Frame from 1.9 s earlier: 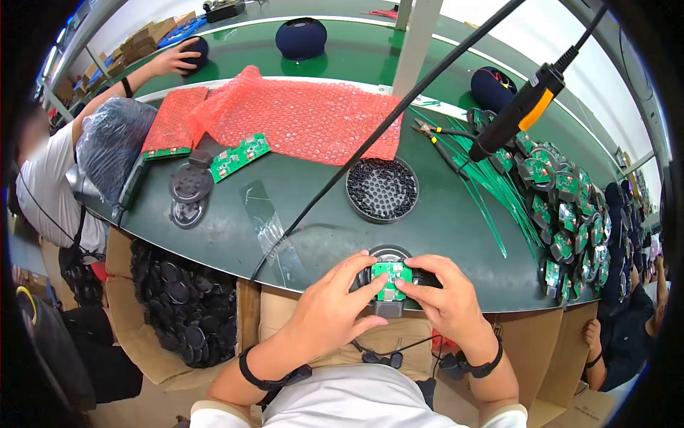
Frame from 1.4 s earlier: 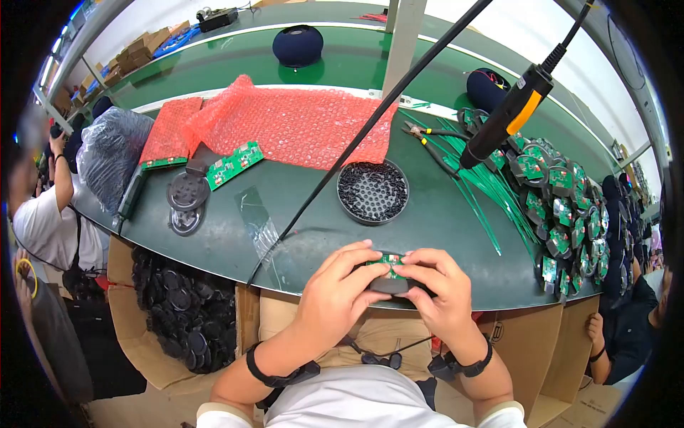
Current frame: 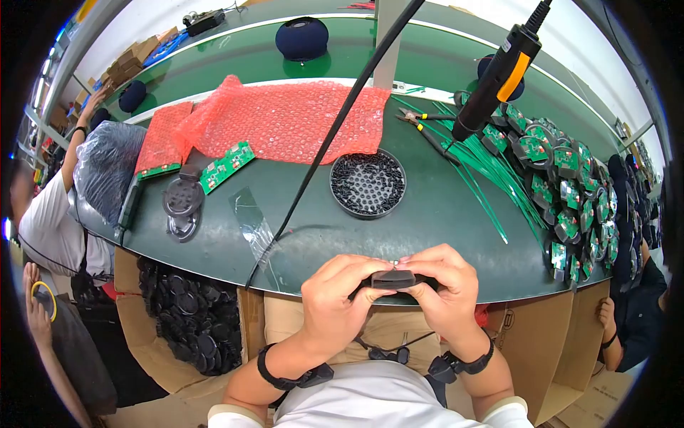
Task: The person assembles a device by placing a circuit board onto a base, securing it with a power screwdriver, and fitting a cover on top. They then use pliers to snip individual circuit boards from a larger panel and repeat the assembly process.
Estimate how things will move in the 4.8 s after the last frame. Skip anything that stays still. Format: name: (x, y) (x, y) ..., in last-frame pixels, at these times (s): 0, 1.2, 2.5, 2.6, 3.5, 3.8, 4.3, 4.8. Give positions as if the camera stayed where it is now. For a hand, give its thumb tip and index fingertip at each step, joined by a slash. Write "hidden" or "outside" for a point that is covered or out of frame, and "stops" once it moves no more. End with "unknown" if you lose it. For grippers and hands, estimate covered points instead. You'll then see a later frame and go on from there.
round black plastic base: (393, 281) (403, 259) (398, 271) (398, 271) (398, 271) (398, 271) (397, 268) (396, 265)
small green circuit board: hidden (406, 260) (398, 282) (398, 282) (398, 282) (398, 282) (397, 273) (396, 272)
black and yellow power screwdriver: (497, 83) (497, 83) (563, 198) (569, 219) (522, 222) (522, 227) (487, 220) (460, 216)
left hand: (386, 282)/(387, 265) (403, 313)/(398, 274) (368, 171)/(360, 166) (370, 181)/(364, 173) (381, 270)/(387, 257) (384, 271)/(388, 257) (399, 313)/(394, 268) (399, 311)/(394, 269)
right hand: (401, 281)/(402, 266) (423, 259)/(429, 254) (531, 241)/(505, 167) (529, 266)/(503, 182) (433, 208)/(456, 174) (433, 212)/(456, 177) (414, 208)/(434, 179) (406, 207)/(425, 180)

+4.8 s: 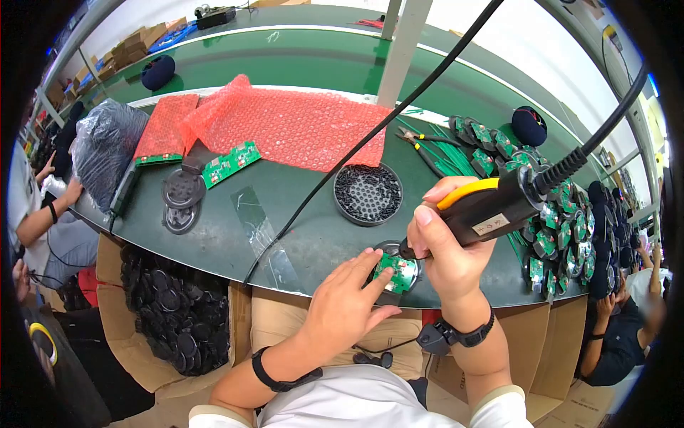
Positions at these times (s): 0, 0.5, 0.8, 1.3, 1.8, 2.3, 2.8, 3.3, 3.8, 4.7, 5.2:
round black plastic base: (393, 269) (393, 268) (394, 270) (409, 271) (516, 275) (596, 264) hidden hidden hidden hidden hidden
small green circuit board: (395, 273) (394, 272) (397, 274) (412, 266) (554, 266) (597, 262) hidden hidden hidden hidden hidden
black and yellow power screwdriver: (477, 212) (462, 213) (473, 213) (535, 159) (572, 154) stops
round black plastic base: (183, 187) (183, 187) (183, 187) (183, 187) (183, 187) (183, 187) (183, 187) (176, 187) (169, 187) (224, 226) (391, 265)
small green circuit board: (245, 155) (245, 155) (245, 155) (245, 155) (245, 155) (245, 155) (245, 155) (245, 155) (240, 144) (268, 166) (268, 166)
small green circuit board: (217, 170) (217, 170) (217, 170) (217, 170) (217, 170) (217, 170) (217, 170) (217, 170) (213, 162) (227, 189) (227, 189)
left hand: (393, 311)/(391, 271) (394, 312)/(389, 270) (393, 312)/(393, 271) (388, 289)/(395, 266) (429, 291)/(438, 272) (403, 277)/(408, 268) (397, 282)/(404, 274) (209, 190)/(190, 158) (220, 176)/(204, 151) (203, 223)/(215, 202) (232, 200)/(223, 189)
right hand: (417, 212)/(434, 191) (397, 228)/(417, 198) (403, 223)/(417, 200) (495, 205)/(530, 178) (521, 297)/(527, 297) (600, 259)/(603, 262) (589, 217)/(593, 205) (483, 278)/(485, 278) (369, 304)/(365, 300) (351, 292)/(343, 277) (413, 286)/(419, 274)

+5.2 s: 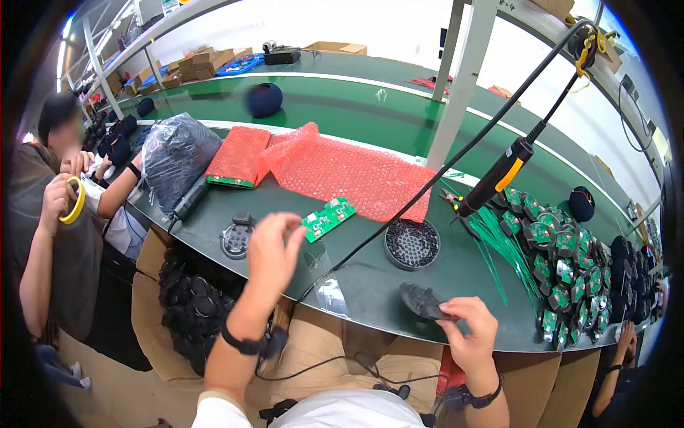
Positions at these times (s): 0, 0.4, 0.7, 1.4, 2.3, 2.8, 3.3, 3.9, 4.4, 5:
small green circuit board: (340, 211) (339, 212) (407, 306) (424, 327) (425, 325) (436, 323) (441, 309) (435, 312) (438, 302) (428, 308)
small green circuit board: (316, 226) (314, 222) (366, 308) (390, 327) (310, 220) stops
left hand: (304, 232)/(297, 222) (313, 220)/(305, 207) (362, 305)/(367, 287) (395, 326)/(398, 312) (414, 334)/(419, 313) (414, 344)/(422, 312) (424, 338)/(430, 296) (423, 307)/(426, 297) (421, 342)/(427, 289) (412, 340)/(425, 306)
right hand: (439, 319)/(445, 309) (426, 335)/(426, 323) (409, 315)/(428, 275) (418, 320)/(425, 305) (432, 330)/(438, 313) (442, 326)/(452, 305) (445, 312)/(453, 295) (442, 329)/(447, 309) (445, 320)/(449, 300) (439, 333)/(435, 313)

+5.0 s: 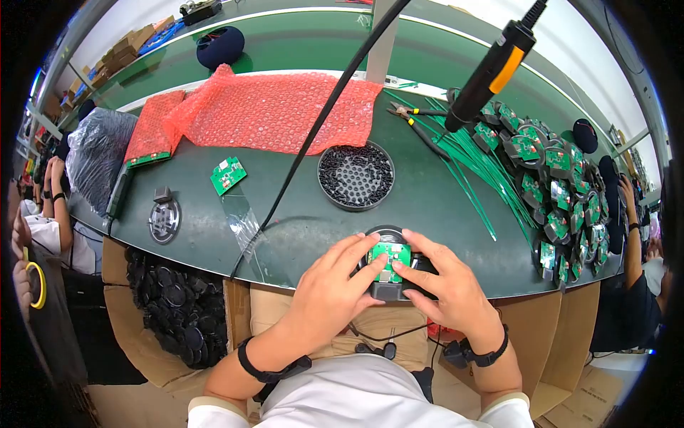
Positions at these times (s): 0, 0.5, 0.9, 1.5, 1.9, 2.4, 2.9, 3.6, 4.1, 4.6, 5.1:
black and yellow power screwdriver: (491, 77) (491, 77) (491, 77) (491, 77) (491, 77) (491, 77) (491, 77) (491, 77) (491, 77) (491, 77) (523, 131)
round black plastic base: (387, 257) (391, 268) (389, 288) (391, 290) (389, 288) (390, 273) (385, 266) (385, 268) (391, 257) stops
left hand: (377, 304)/(384, 260) (386, 279)/(383, 258) (387, 296)/(387, 265) (386, 296)/(386, 268) (387, 295)/(388, 268) (386, 282)/(385, 265) (379, 317)/(381, 279) (384, 317)/(376, 277) (391, 306)/(384, 272) (385, 282)/(376, 252) (359, 166)/(356, 160)
right hand: (410, 290)/(398, 268) (400, 276)/(404, 256) (397, 291)/(398, 271) (398, 289)/(396, 270) (398, 288)/(395, 270) (402, 278)/(399, 262) (408, 276)/(415, 258) (408, 264)/(413, 258) (413, 254)/(417, 248) (451, 224)/(466, 198) (475, 156)/(487, 98)

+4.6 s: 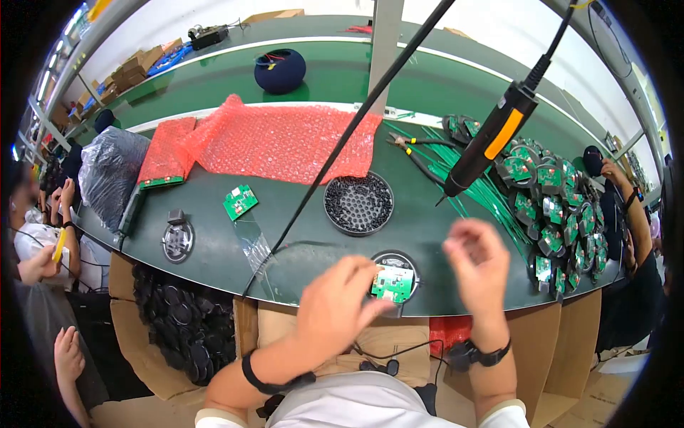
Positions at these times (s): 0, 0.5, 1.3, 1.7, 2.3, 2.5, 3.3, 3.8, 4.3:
black and yellow power screwdriver: (492, 139) (497, 158) (518, 227) (505, 219) (488, 225) (487, 224) (473, 221) (472, 222) (447, 217)
left hand: (386, 299)/(377, 272) (362, 194)/(359, 189) (351, 183)/(349, 178) (377, 277)/(383, 270) (379, 287)/(385, 275) (381, 287)/(384, 275) (390, 323)/(387, 289) stops
right hand: (445, 245)/(458, 221) (463, 183)/(474, 128) (497, 248)/(475, 189) (576, 221)/(458, 185) (563, 250)/(442, 208) (561, 248)/(441, 210) (491, 254)/(410, 203) (470, 260)/(399, 208) (433, 265)/(386, 221)

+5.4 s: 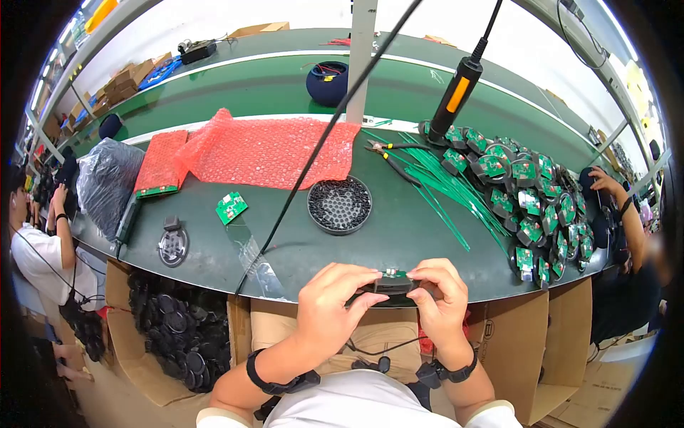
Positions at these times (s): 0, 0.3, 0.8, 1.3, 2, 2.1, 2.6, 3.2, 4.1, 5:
round black plastic base: (393, 285) (399, 288) (407, 290) (409, 288) (596, 248) (594, 243) (591, 231) (614, 267) hidden hidden
small green circuit board: (393, 274) (400, 277) (409, 278) (412, 276) (595, 246) (593, 241) (601, 249) (615, 264) hidden hidden
round black plastic base: (173, 246) (173, 246) (173, 246) (173, 246) (173, 246) (173, 246) (173, 246) (173, 246) (173, 246) (346, 266)
left hand: (379, 296)/(376, 273) (380, 301)/(379, 281) (388, 305)/(384, 284) (385, 306)/(385, 284) (374, 362)/(368, 358) (377, 363)/(373, 357) (387, 376)/(377, 368) (395, 377)/(384, 372) (166, 261)/(163, 256) (319, 282)/(329, 268)
right hand: (404, 288)/(411, 273) (404, 292)/(414, 276) (409, 299)/(419, 280) (409, 301)/(418, 283) (600, 241)/(602, 245) (599, 235)/(601, 239) (591, 227)/(593, 228) (516, 308)/(515, 304) (368, 375)/(380, 365) (376, 357)/(377, 347)

